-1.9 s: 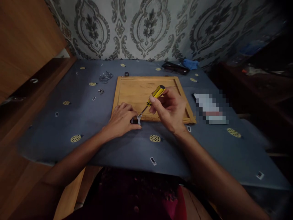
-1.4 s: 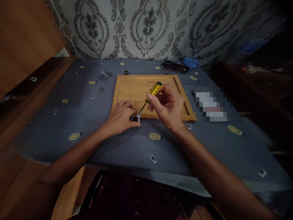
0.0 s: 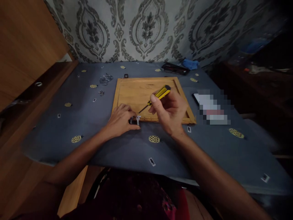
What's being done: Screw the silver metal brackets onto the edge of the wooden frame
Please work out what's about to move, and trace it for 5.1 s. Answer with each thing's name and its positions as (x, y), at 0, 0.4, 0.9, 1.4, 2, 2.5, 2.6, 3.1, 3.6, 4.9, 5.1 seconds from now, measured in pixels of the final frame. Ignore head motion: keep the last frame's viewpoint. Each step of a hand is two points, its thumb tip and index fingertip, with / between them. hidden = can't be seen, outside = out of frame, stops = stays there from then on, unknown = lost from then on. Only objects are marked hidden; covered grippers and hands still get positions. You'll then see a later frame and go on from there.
yellow and black screwdriver: (155, 99) (154, 98) (151, 100) (150, 102) (136, 98) (145, 99) (147, 99) (148, 101) (153, 99) (146, 94) (156, 95)
right hand: (148, 97)/(155, 102) (148, 95)/(156, 101) (143, 98)/(152, 104) (141, 101)/(150, 105) (129, 101)/(136, 101) (136, 104)/(141, 102) (135, 104)/(144, 102) (136, 104)/(147, 105) (142, 98)/(151, 100) (136, 93)/(149, 96) (146, 94)/(158, 97)

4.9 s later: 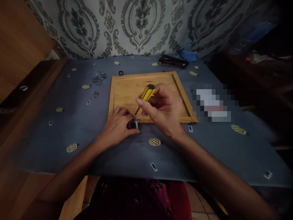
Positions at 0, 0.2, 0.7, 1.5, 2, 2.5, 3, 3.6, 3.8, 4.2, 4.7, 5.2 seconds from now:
yellow and black screwdriver: (145, 98) (156, 99) (152, 102) (144, 100) (151, 102) (150, 103) (150, 104) (151, 104) (151, 104) stops
right hand: (133, 99)/(148, 99) (145, 98)/(158, 100) (142, 102)/(153, 103) (133, 100)/(146, 103) (141, 101)/(150, 103) (139, 104)/(149, 107) stops

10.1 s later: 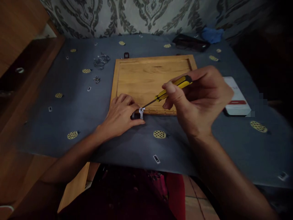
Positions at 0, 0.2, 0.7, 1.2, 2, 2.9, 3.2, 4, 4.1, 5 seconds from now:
yellow and black screwdriver: (167, 93) (164, 94) (164, 94) (157, 95) (163, 94) (159, 95) (169, 90) (164, 94) (162, 95) (160, 97)
right hand: (161, 85)/(181, 87) (155, 88)/(175, 92) (155, 90)/(173, 91) (148, 98)/(161, 92) (157, 89)/(175, 91) (147, 96)/(161, 95) (165, 83)/(178, 88) (154, 92)/(166, 94) (154, 93)/(165, 95) (151, 97)/(162, 96)

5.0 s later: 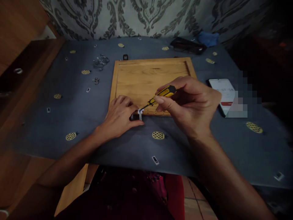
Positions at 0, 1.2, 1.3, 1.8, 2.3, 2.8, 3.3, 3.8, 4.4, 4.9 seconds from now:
yellow and black screwdriver: (157, 98) (158, 98) (159, 98) (157, 99) (159, 100) (163, 97) (160, 99) (159, 99) (164, 98) (161, 98)
right hand: (149, 99)/(160, 97) (148, 98)/(160, 96) (149, 97)/(160, 95) (147, 101)/(158, 100) (148, 96)/(168, 102) (155, 90)/(167, 99) (151, 94)/(164, 100) (154, 94)/(153, 86) (157, 93)/(166, 97) (153, 94)/(159, 95)

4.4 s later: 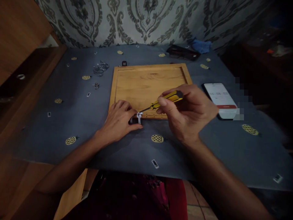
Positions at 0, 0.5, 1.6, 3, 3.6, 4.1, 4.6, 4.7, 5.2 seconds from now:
yellow and black screwdriver: (161, 103) (158, 103) (154, 103) (156, 103) (153, 103) (153, 105) (170, 99) (162, 101) (156, 103)
right hand: (154, 98)/(163, 102) (150, 99)/(156, 100) (143, 106)/(156, 104) (148, 100)/(159, 103) (146, 105)/(147, 100) (140, 108)/(156, 109) (159, 97)/(166, 98) (155, 98)/(162, 101) (146, 102)/(154, 102)

